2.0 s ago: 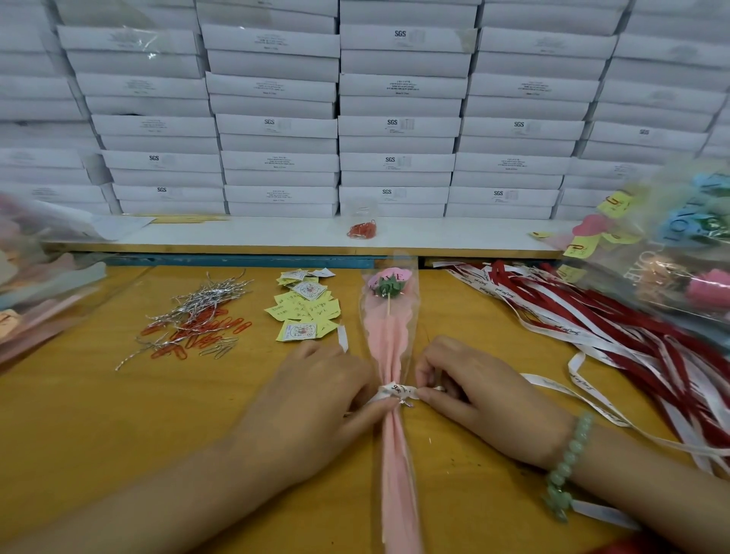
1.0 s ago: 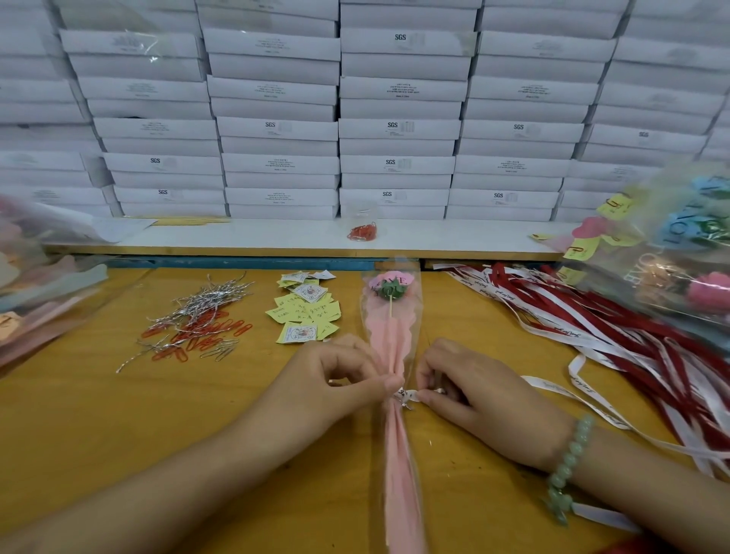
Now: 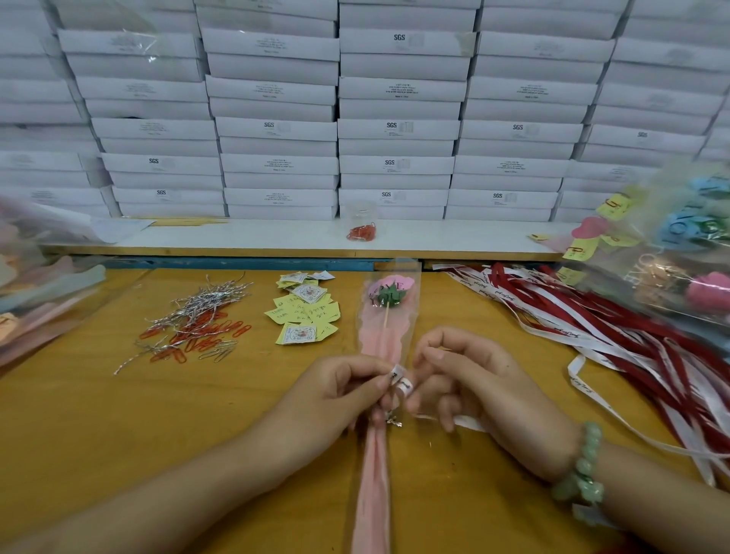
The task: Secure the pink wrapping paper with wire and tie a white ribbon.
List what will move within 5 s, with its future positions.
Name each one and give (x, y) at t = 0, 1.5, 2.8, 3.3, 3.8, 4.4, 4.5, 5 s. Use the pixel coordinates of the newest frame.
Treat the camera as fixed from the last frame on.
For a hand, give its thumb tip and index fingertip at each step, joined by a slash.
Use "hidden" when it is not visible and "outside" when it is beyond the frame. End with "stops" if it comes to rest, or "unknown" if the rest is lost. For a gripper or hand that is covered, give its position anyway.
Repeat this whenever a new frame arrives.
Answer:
pink rose in pink wrapping and clear sleeve: (382, 352) (388, 357) (398, 368) (397, 368) (403, 362) (423, 370) (421, 370) (415, 370)
white printed ribbon: (399, 382) (391, 394) (410, 404) (411, 399) (418, 404) (431, 397) (429, 397) (424, 400)
left hand: (388, 380)/(409, 389) (391, 383)/(391, 374) (406, 411)/(405, 404) (408, 416)/(410, 413) (405, 410)/(407, 410) (397, 414)/(399, 407) (397, 419)/(400, 411) (376, 364)/(400, 374)
right hand: (423, 351)/(416, 366) (392, 399)/(399, 400) (403, 405)/(404, 396) (410, 399)/(407, 381) (409, 385)/(414, 366) (446, 381)/(437, 359) (454, 376)/(443, 356) (436, 339)/(410, 329)

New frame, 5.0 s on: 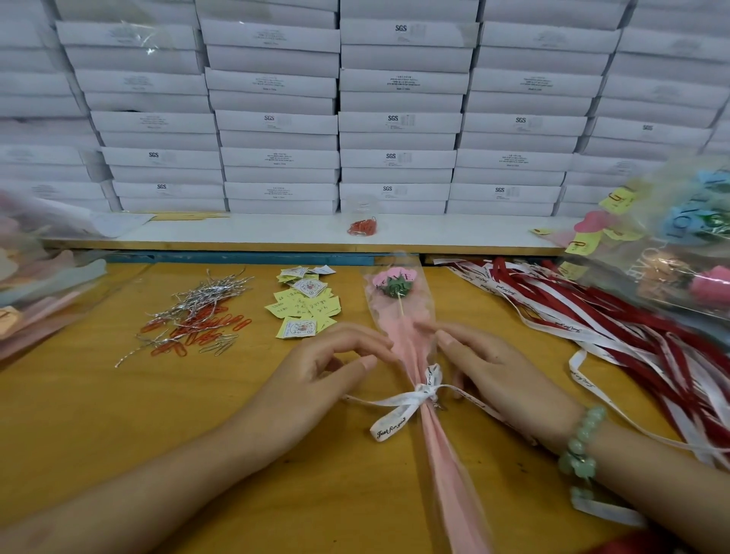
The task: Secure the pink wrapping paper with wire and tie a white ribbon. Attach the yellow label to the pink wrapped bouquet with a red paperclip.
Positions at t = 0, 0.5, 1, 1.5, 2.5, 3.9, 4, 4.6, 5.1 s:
pink rose in pink wrapping and clear sleeve: (415, 363) (395, 428) (386, 507) (375, 530) (372, 520) (360, 521) stops
white printed ribbon: (423, 393) (400, 498) hidden hidden hidden hidden hidden hidden hidden
yellow handwritten label: hidden hidden hidden hidden hidden (367, 279) (370, 284) (348, 341) (347, 344)
left hand: (375, 357)/(399, 367) (389, 374)/(417, 356) (410, 414)/(420, 389) (392, 380)/(419, 379) (345, 357)/(364, 342) (335, 349)/(346, 329) (332, 347)/(342, 331) (330, 339)/(334, 331) (286, 294)/(300, 288)
right hand: (436, 333)/(410, 323) (414, 367)/(402, 419) outside (405, 333)/(411, 374) (326, 309)/(316, 307) (371, 272)/(361, 268) (368, 277)/(357, 272) (334, 323)/(331, 327) (332, 331)/(339, 323)

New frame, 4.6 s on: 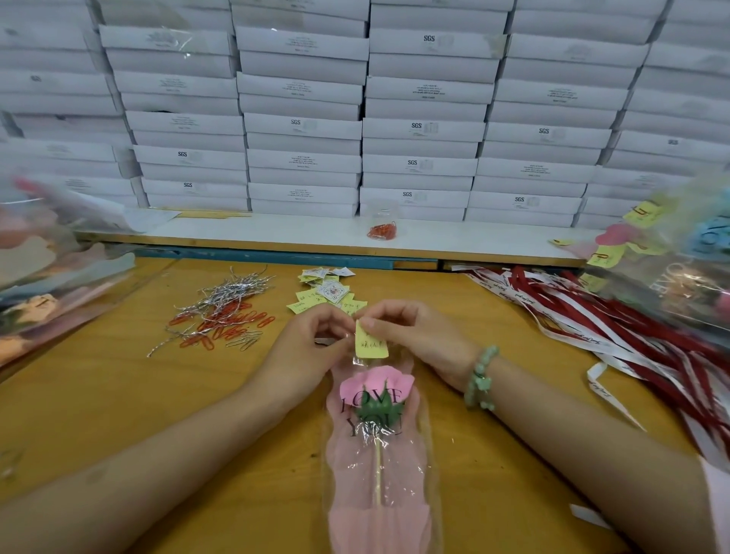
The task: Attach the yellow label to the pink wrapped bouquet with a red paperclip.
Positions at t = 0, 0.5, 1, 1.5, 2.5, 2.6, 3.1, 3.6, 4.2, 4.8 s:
yellow handwritten label: (371, 342) (369, 345) (368, 348) (369, 346) (360, 350) (359, 351) (363, 345) (359, 344) (359, 348) (355, 349)
red paperclip: hidden hidden hidden hidden (351, 327) (355, 329) (361, 325) (370, 310) (374, 313) (375, 313)
left hand: (353, 339)/(357, 332) (311, 294)/(326, 288) (275, 315)/(281, 311) (256, 313)/(268, 318) (352, 331)/(353, 326) (354, 331)/(354, 327) (361, 339)/(363, 322) (351, 333)/(356, 325) (354, 338)/(360, 328) (351, 336)/(356, 334)
right hand: (358, 324)/(355, 328) (355, 332)/(362, 324) (355, 333)/(359, 325) (355, 331)/(366, 325) (360, 309)/(355, 332) (354, 319)/(353, 334) (360, 317)/(358, 326) (375, 302)/(376, 310) (372, 306)/(376, 311) (369, 316)/(377, 306)

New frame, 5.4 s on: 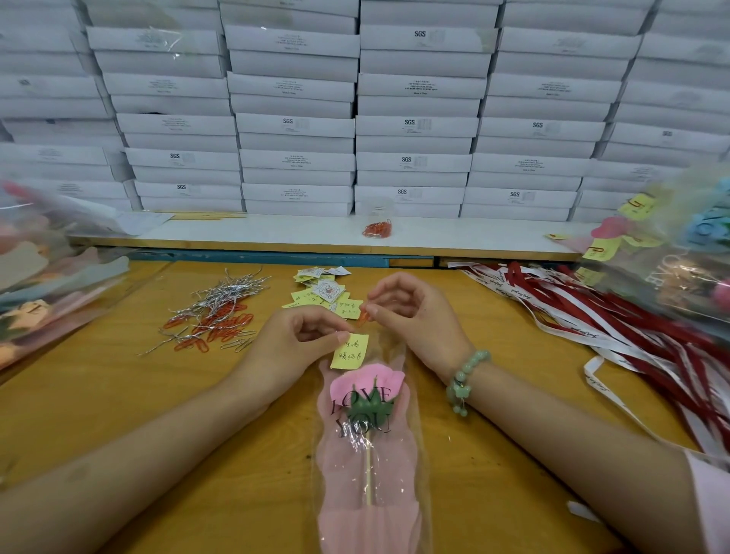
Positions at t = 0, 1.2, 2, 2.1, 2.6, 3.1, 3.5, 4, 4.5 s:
red paperclip: (365, 314) (349, 330) (357, 325) (355, 325) (355, 324) (358, 315) (355, 325) stops
right hand: (363, 310)/(369, 298) (351, 327)/(340, 325) (357, 316)/(359, 312) (356, 316)/(358, 311) (356, 314)/(358, 307) (361, 311)/(351, 307) (355, 315)/(357, 312) stops

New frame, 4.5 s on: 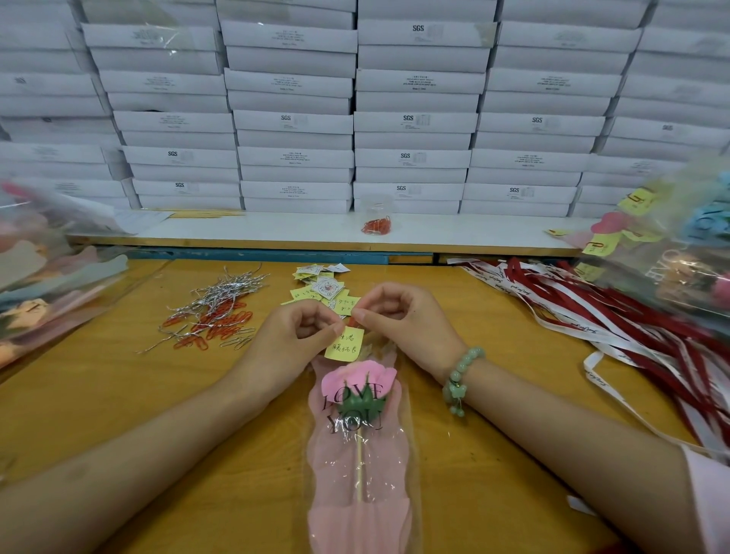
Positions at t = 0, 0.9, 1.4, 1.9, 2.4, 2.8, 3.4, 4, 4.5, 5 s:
pink rose in pink wrapping and clear sleeve: (359, 516) (358, 518) (357, 520) (355, 517) (355, 516) (356, 511) (390, 438) (393, 424) (414, 425) hidden
white printed ribbon: hidden hidden hidden hidden hidden hidden hidden (426, 545) (467, 551) hidden
yellow handwritten label: (344, 344) (344, 347) (343, 349) (342, 349) (342, 342) (349, 328) (396, 285) (375, 274) (373, 268) hidden
red paperclip: (350, 321) (349, 323) (348, 325) (347, 328) (344, 330) (352, 319) (401, 278) (380, 269) (378, 263) hidden
left hand: (343, 324)/(345, 328) (343, 325)/(344, 331) (344, 327)/(344, 335) (342, 327)/(342, 335) (339, 320)/(341, 328) (343, 316)/(347, 309) (391, 363)/(402, 330) (382, 358)/(391, 321) (386, 375)/(391, 316) unknown
right hand: (353, 314)/(354, 313) (350, 312)/(351, 313) (348, 319)/(351, 319) (347, 322)/(350, 322) (347, 317)/(343, 320) (358, 312)/(348, 301) (406, 276)/(408, 266) (434, 283)/(441, 266) (449, 525)/(415, 473) unknown

